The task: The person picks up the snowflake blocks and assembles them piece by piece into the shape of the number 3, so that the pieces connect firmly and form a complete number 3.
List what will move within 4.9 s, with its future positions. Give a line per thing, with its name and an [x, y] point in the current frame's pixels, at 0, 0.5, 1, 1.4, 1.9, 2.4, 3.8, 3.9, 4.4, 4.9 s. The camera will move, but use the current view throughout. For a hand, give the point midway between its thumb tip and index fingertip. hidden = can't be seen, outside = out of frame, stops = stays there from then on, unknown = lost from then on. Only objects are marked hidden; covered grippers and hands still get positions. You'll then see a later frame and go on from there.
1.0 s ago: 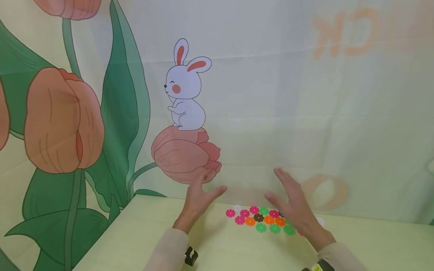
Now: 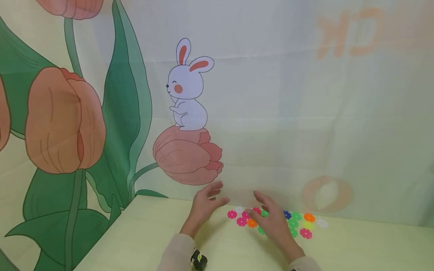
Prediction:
pink snowflake block: [232, 215] [232, 215] [232, 215] [232, 215] [233, 215] [234, 216] [237, 219] [237, 219] [241, 222] [243, 222]
pink snowflake block: [241, 221] [241, 221] [241, 221] [241, 221] [241, 221] [242, 222] [253, 218] [255, 218] [253, 221] [252, 221]
left hand: [225, 185] [230, 190] [232, 197] [231, 205] [233, 209] [232, 210] [235, 210] [235, 210] [240, 211] [241, 212]
right hand: [247, 195] [241, 202] [240, 207] [239, 214] [238, 214] [239, 216] [249, 209] [249, 209] [253, 215] [253, 215]

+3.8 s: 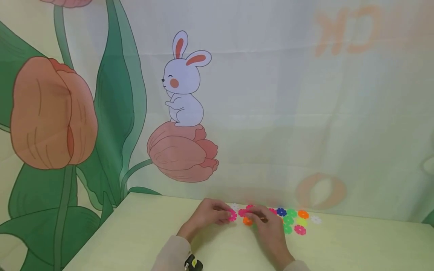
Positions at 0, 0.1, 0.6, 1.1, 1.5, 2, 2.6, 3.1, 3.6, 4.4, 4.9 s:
pink snowflake block: [233, 216] [232, 216] [237, 219] [239, 219] [239, 220] [240, 221] [239, 224] [239, 226] [235, 221] [235, 219] [235, 217]
pink snowflake block: [249, 215] [250, 215] [248, 218] [248, 218] [247, 219] [247, 220] [246, 219] [245, 218] [237, 215] [237, 212] [237, 209]
left hand: [231, 207] [231, 207] [236, 209] [237, 209] [237, 210] [238, 210] [237, 212] [237, 215] [233, 211] [232, 209] [232, 207]
right hand: [244, 206] [244, 206] [248, 212] [248, 212] [247, 214] [247, 215] [245, 214] [244, 213] [248, 206] [245, 215] [248, 214]

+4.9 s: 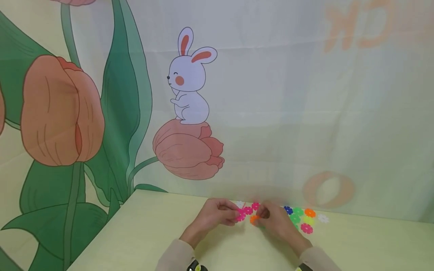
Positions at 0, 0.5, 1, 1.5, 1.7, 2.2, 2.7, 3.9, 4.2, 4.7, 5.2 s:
pink snowflake block: [240, 215] [241, 213] [242, 212] [244, 214] [245, 215] [246, 216] [239, 211] [226, 204] [226, 204] [228, 206] [235, 212]
pink snowflake block: [243, 207] [241, 205] [240, 202] [242, 204] [243, 205] [243, 206] [240, 203] [229, 196] [230, 196] [231, 198] [238, 204]
orange snowflake block: [254, 219] [252, 219] [251, 218] [252, 217] [252, 218] [254, 220] [242, 220] [229, 213] [229, 213] [230, 215] [237, 221]
white snowflake block: [239, 204] [239, 204] [239, 204] [239, 204] [239, 204] [239, 204] [239, 204] [239, 204] [238, 205] [240, 206] [250, 198]
left hand: [237, 205] [237, 203] [239, 204] [241, 205] [242, 206] [242, 208] [235, 201] [224, 194] [225, 195] [226, 196] [233, 201]
right hand: [253, 212] [250, 215] [249, 215] [250, 215] [251, 215] [249, 216] [245, 215] [237, 200] [236, 202] [238, 203] [248, 191]

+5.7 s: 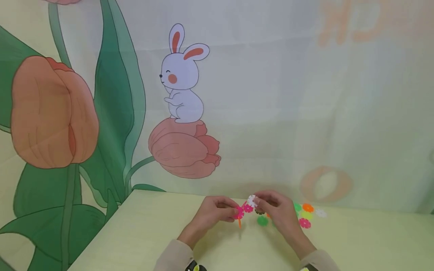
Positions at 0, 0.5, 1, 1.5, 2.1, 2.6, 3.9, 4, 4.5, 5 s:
pink snowflake block: [239, 213] [240, 215] [240, 214] [241, 214] [242, 215] [244, 217] [242, 227] stops
pink snowflake block: [243, 205] [245, 208] [245, 208] [246, 208] [246, 209] [247, 209] [241, 218] stops
orange snowflake block: [239, 222] [240, 224] [238, 224] [239, 224] [239, 225] [242, 225] [249, 235] stops
white snowflake block: [252, 201] [254, 201] [254, 203] [255, 203] [253, 206] [253, 204] [241, 211] stops
right hand: [251, 192] [252, 192] [253, 195] [254, 194] [252, 196] [251, 194] [249, 194] [249, 196] [245, 204] [247, 204]

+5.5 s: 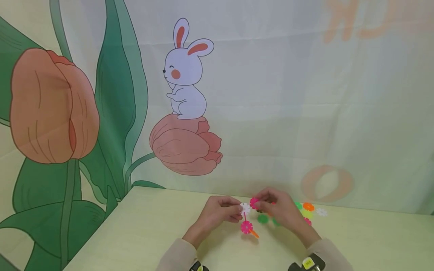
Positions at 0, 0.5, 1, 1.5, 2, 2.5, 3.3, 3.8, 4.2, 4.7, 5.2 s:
pink snowflake block: [247, 227] [248, 227] [247, 230] [245, 230] [243, 232] [244, 233] [252, 236] stops
pink snowflake block: [245, 217] [246, 217] [247, 219] [246, 219] [245, 222] [245, 223] [248, 226] stops
orange snowflake block: [255, 234] [256, 235] [255, 239] [252, 240] [250, 242] [251, 242] [261, 241] stops
white snowflake block: [245, 209] [246, 209] [248, 211] [248, 211] [247, 213] [247, 214] [245, 219] stops
pink snowflake block: [255, 202] [256, 202] [256, 203] [255, 205] [253, 207] [253, 207] [247, 210] [248, 209] [248, 210] stops
right hand: [252, 197] [254, 197] [254, 198] [252, 200] [250, 201] [251, 201] [255, 191] [250, 197] [249, 197] [252, 190] [258, 189]

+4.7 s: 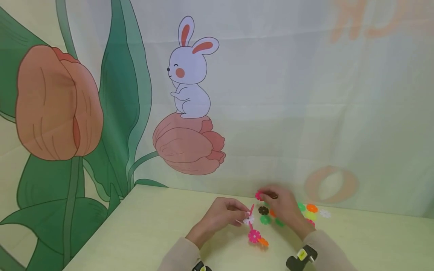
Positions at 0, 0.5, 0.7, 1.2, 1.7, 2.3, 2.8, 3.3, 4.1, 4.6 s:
pink snowflake block: [254, 236] [257, 236] [257, 236] [257, 239] [255, 239] [265, 243] stops
pink snowflake block: [251, 227] [253, 226] [253, 226] [254, 228] [254, 229] [259, 235] stops
orange snowflake block: [264, 242] [266, 242] [266, 243] [265, 246] [263, 247] [275, 246] stops
white snowflake block: [249, 220] [251, 219] [251, 219] [253, 220] [253, 221] [255, 227] [251, 229] stops
pink snowflake block: [252, 210] [255, 210] [255, 209] [257, 211] [256, 214] [256, 219] [252, 221] stops
pink snowflake block: [260, 196] [263, 196] [263, 199] [262, 202] [261, 205] [258, 210] stops
right hand: [255, 191] [261, 190] [261, 191] [260, 195] [259, 197] [255, 202] [261, 193] [263, 192] [258, 204] [260, 206]

